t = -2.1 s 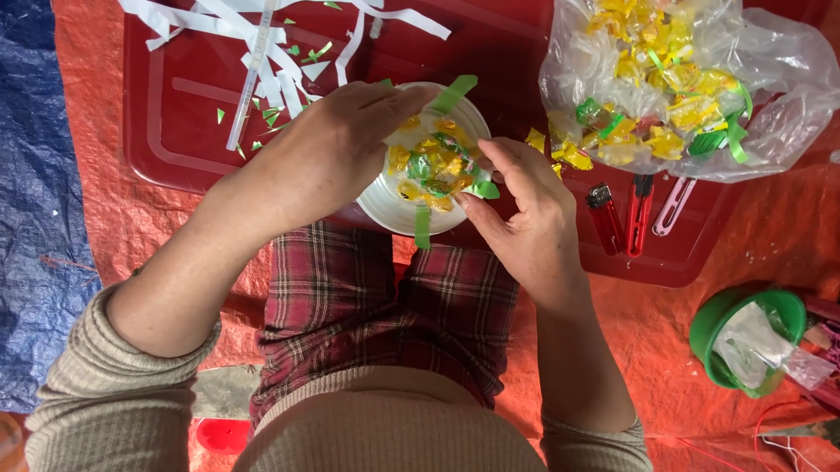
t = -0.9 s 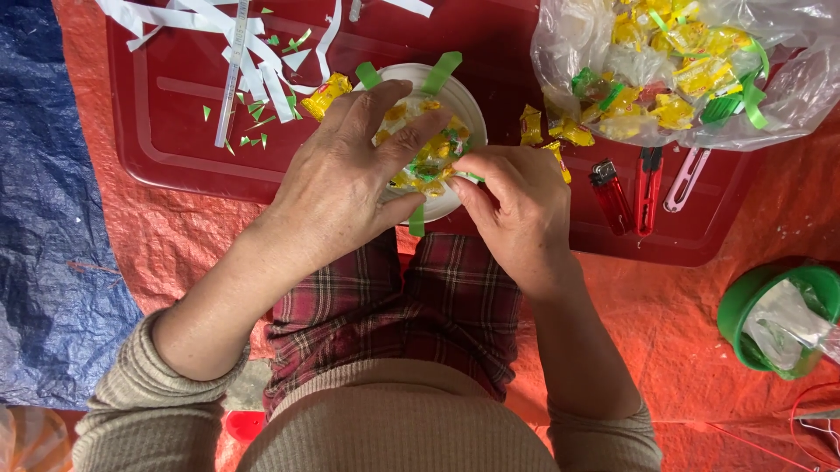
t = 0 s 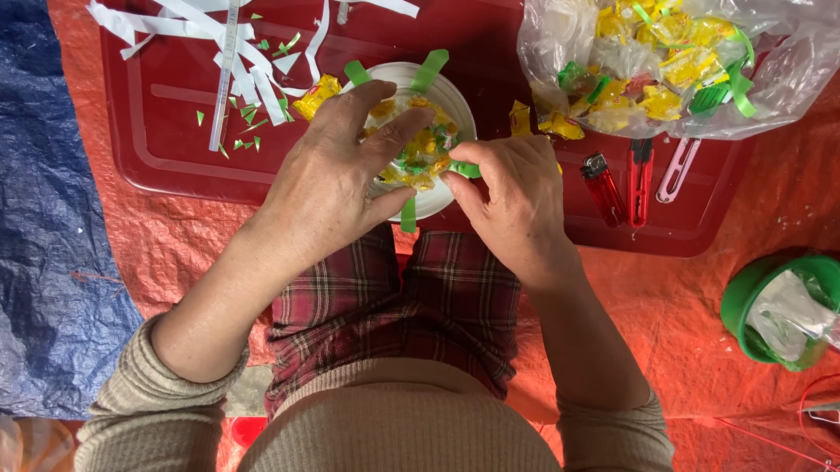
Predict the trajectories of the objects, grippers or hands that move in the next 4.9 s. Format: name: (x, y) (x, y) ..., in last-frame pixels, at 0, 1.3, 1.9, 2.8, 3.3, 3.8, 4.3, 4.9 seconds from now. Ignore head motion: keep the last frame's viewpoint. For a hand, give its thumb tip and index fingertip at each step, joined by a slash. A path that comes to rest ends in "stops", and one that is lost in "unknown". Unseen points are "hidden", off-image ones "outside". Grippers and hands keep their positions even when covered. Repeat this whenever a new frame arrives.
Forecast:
green wrapped candy: hidden (455, 144) (478, 131) (468, 166) (458, 150) (448, 149) (445, 150) (440, 152)
left hand: (404, 187)/(421, 114) (402, 191)/(422, 112) (401, 190)/(420, 114) (399, 191)/(419, 112) (401, 196)/(419, 115) (403, 195)/(415, 117) (403, 197)/(413, 123) (395, 202)/(397, 102)
right hand: (449, 170)/(457, 155) (452, 165)/(468, 106) (492, 135)/(498, 105) (463, 180)/(471, 151) (456, 170)/(468, 136) (453, 168)/(460, 142) (453, 173)/(460, 146) (433, 200)/(456, 132)

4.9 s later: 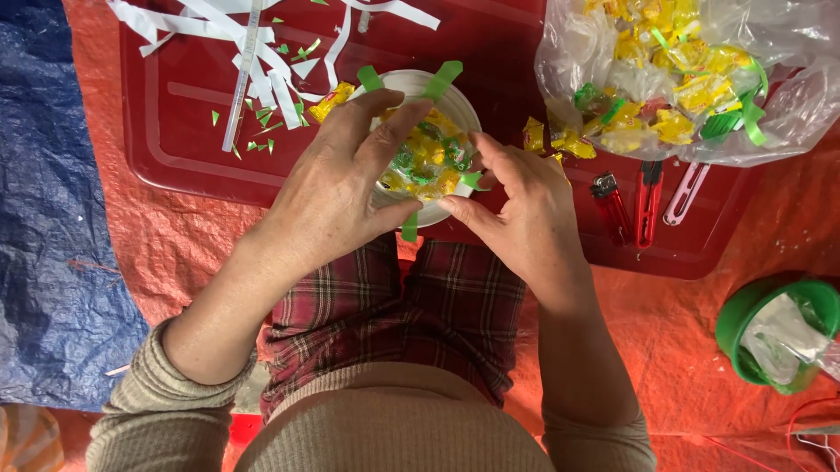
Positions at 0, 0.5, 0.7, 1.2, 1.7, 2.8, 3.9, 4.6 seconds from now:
left hand: (409, 202)/(420, 103) (405, 207)/(415, 103) (401, 212)/(411, 91) (394, 208)/(403, 94) (389, 207)/(390, 96) (393, 208)/(385, 100) (400, 206)/(382, 104) (399, 200)/(382, 103)
right hand: (446, 201)/(473, 136) (439, 203)/(468, 140) (438, 204)/(471, 142) (440, 202)/(472, 140) (447, 208)/(474, 142) (440, 209)/(466, 137) (447, 207)/(468, 144) (438, 192)/(438, 178)

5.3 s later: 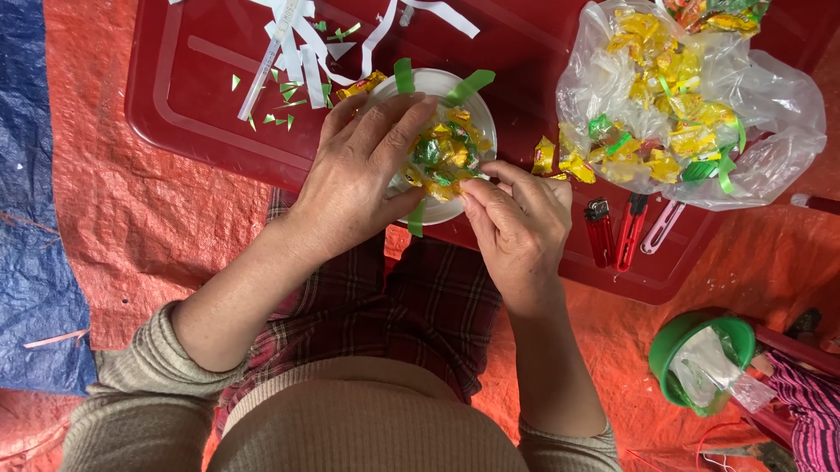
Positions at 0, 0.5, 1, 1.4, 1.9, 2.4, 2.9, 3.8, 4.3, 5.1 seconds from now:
left hand: (411, 188)/(429, 105) (418, 196)/(437, 100) (419, 193)/(434, 98) (425, 203)/(418, 99) (394, 232)/(373, 191) (383, 294)/(373, 269) (400, 307)/(394, 282) (384, 229)/(374, 210) (382, 102)/(411, 59) (389, 103)/(406, 102)
right hand: (461, 192)/(466, 180) (459, 199)/(492, 164) (461, 201)/(501, 166) (540, 221)/(583, 192) (769, 173)/(764, 163) (749, 40)/(744, 61) (627, 160)/(642, 134) (743, 135)/(742, 137) (619, 195)/(642, 166) (648, 136)/(680, 116)

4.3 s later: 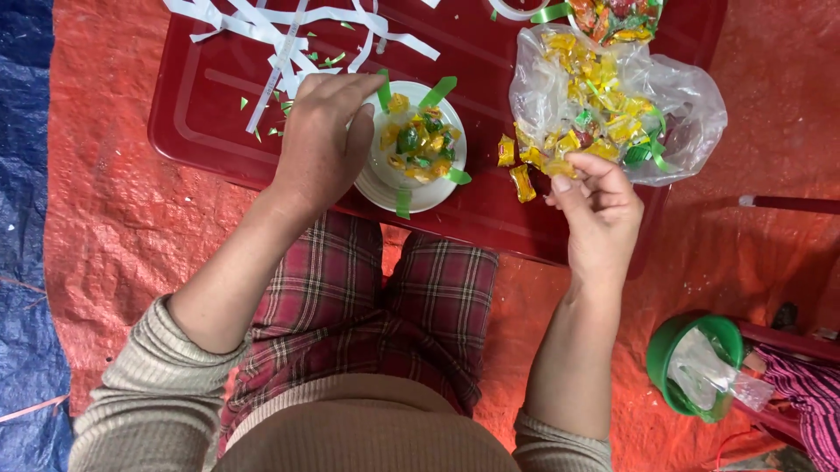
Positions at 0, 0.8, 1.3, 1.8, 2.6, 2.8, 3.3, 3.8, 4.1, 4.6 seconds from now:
left hand: (362, 114)/(382, 79) (367, 117)/(381, 116) (379, 124)/(386, 138) (380, 124)/(383, 142) (380, 120)/(380, 136) (381, 119)/(383, 135) (366, 135)/(387, 115) (365, 128)/(388, 107) (359, 120)/(382, 107) (362, 120)/(387, 108)
right hand: (560, 181)/(574, 156) (578, 137)/(598, 119) (451, 178)/(456, 144) (446, 173)/(448, 138) (467, 171)/(459, 143) (468, 171)/(460, 144) (475, 167)/(470, 141) (502, 165)/(495, 139) (542, 164)/(534, 138) (653, 158)/(650, 135)

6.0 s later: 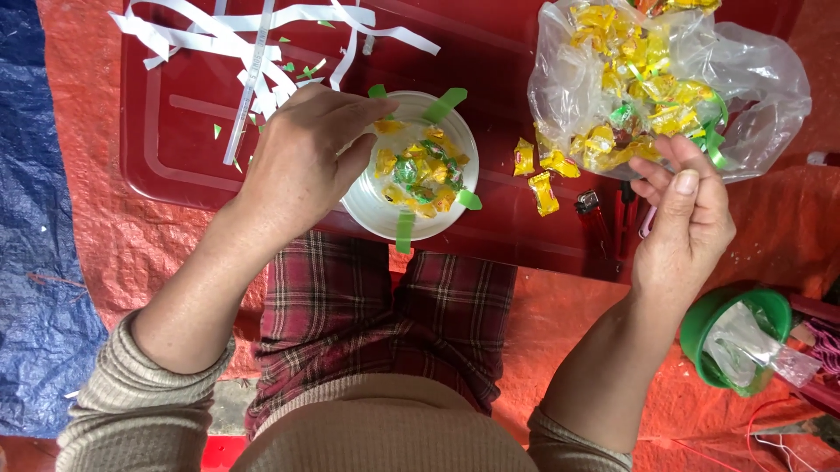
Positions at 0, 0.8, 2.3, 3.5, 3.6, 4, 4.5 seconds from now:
left hand: (360, 138)/(387, 107) (362, 148)/(374, 133) (369, 155)/(386, 111) (340, 171)/(351, 118) (337, 177)/(346, 125) (338, 181)/(343, 133) (347, 161)/(356, 112)
right hand: (687, 174)/(680, 144) (534, 181)/(525, 155) (451, 172)/(441, 137) (388, 160)/(378, 113) (384, 155)/(378, 109) (365, 137)/(351, 101) (378, 127)/(359, 92)

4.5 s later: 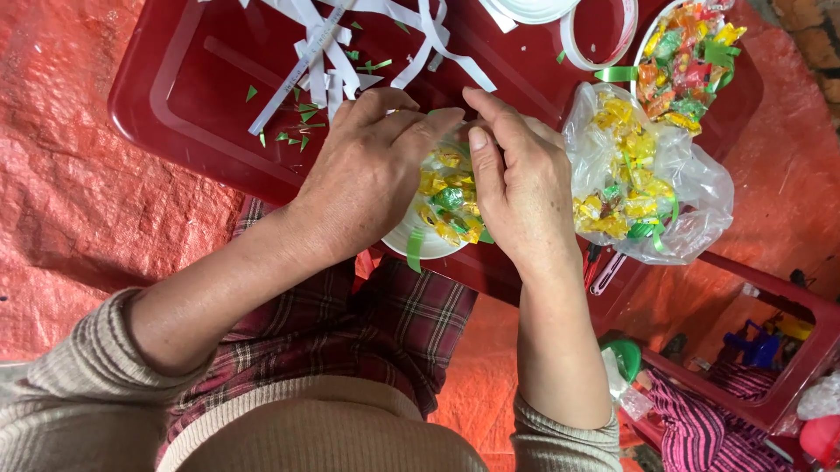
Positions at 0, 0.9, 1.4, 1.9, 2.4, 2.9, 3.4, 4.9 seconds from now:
green wrapped candy: (610, 191) (610, 191) (660, 208) (600, 255) (499, 306) (607, 220) (677, 174) (410, 296)
left hand: (419, 154)/(451, 110) (409, 142)/(451, 103) (376, 146)/(430, 102) (464, 263)/(480, 250) (480, 305)/(501, 293) (477, 332)/(499, 301) (441, 314)/(459, 296) (399, 309)/(405, 298)
right hand: (475, 135)/(470, 95) (605, 211)/(627, 192) (660, 217)/(658, 200) (611, 259)/(605, 245) (490, 309)/(494, 297) (589, 235)/(605, 226) (665, 180)/(683, 175) (423, 297)/(415, 282)

